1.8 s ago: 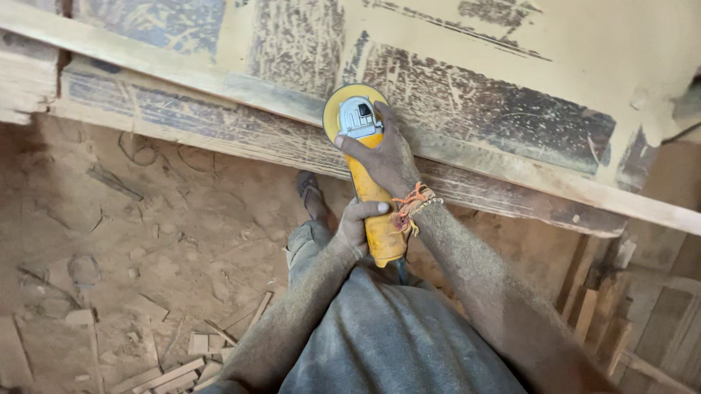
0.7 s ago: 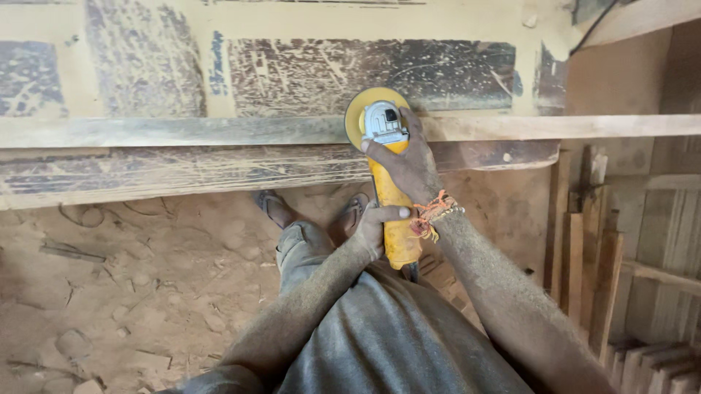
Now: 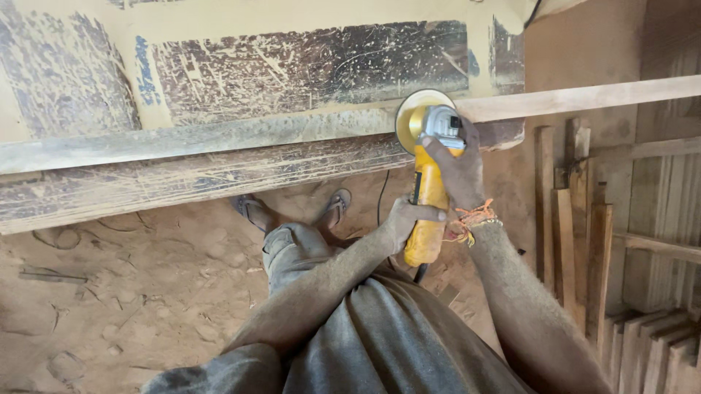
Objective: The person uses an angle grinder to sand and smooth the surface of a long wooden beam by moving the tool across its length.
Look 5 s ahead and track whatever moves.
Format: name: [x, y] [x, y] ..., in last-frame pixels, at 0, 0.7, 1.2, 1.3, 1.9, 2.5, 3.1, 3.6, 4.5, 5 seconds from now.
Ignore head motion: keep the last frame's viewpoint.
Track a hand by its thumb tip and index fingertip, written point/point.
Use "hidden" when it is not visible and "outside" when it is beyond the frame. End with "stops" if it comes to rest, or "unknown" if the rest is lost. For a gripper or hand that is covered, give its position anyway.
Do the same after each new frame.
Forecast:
yellow angle grinder: [430, 175] [336, 180] [196, 192] [180, 196] [183, 188] [52, 221] [30, 221] [110, 188] outside outside
long wooden beam: [318, 126] [318, 126] [318, 126] [318, 126] [318, 126] [318, 126] [318, 126] [318, 126] [318, 126] [259, 123]
left hand: [441, 217]/[441, 209] [354, 221]/[364, 206] [234, 222]/[245, 203] [219, 224]/[229, 205] [216, 221]/[228, 202] [90, 244]/[109, 217] [70, 251]/[93, 223] [142, 228]/[162, 211] outside outside
right hand: [426, 140]/[458, 117] [315, 150]/[327, 110] [151, 172]/[151, 124] [129, 175]/[128, 125] [130, 174]/[173, 123] outside/[11, 146] outside/[0, 149] [65, 159]/[72, 117] outside [105, 170]/[112, 125]

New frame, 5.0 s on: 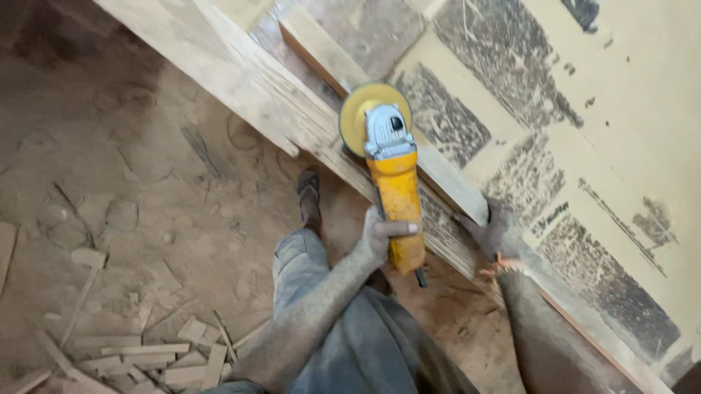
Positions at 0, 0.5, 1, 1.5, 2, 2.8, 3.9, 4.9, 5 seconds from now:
yellow angle grinder: [392, 175] [399, 185] [437, 208] [421, 201] [356, 145] [376, 176] [488, 314] outside outside
long wooden beam: [526, 257] [530, 271] [601, 326] stops
left hand: [410, 227]/[414, 210] [419, 238]/[420, 215] [448, 254]/[449, 241] [428, 244]/[432, 227] [370, 188]/[376, 181] [379, 220]/[386, 211] [465, 344]/[467, 341] outside outside
right hand: [457, 219]/[485, 198] [474, 247]/[492, 232] [472, 227]/[507, 194] [410, 168]/[436, 140] [335, 109]/[357, 74] [365, 139]/[392, 114] [507, 293]/[534, 285] [638, 381]/[655, 391] [647, 384]/outside

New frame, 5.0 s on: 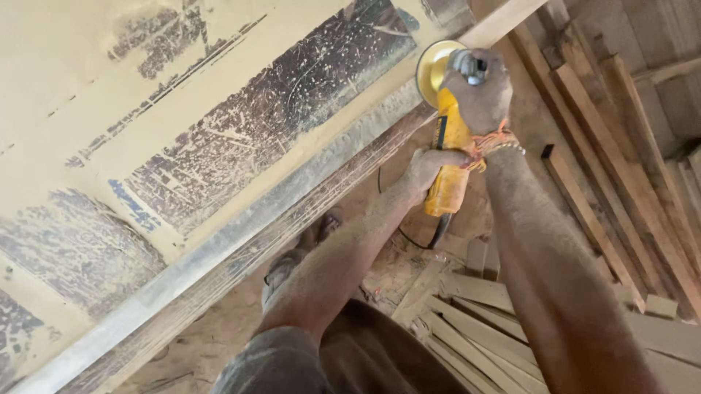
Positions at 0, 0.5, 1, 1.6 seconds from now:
yellow angle grinder: [451, 124] [441, 187] [436, 193] [442, 148]
left hand: [464, 159]/[468, 157] [423, 252]/[423, 226] [361, 284]/[368, 229] [408, 273]/[404, 209]
right hand: [447, 74]/[471, 53] [422, 207]/[433, 192] [432, 199]/[415, 189] [415, 190]/[425, 160]

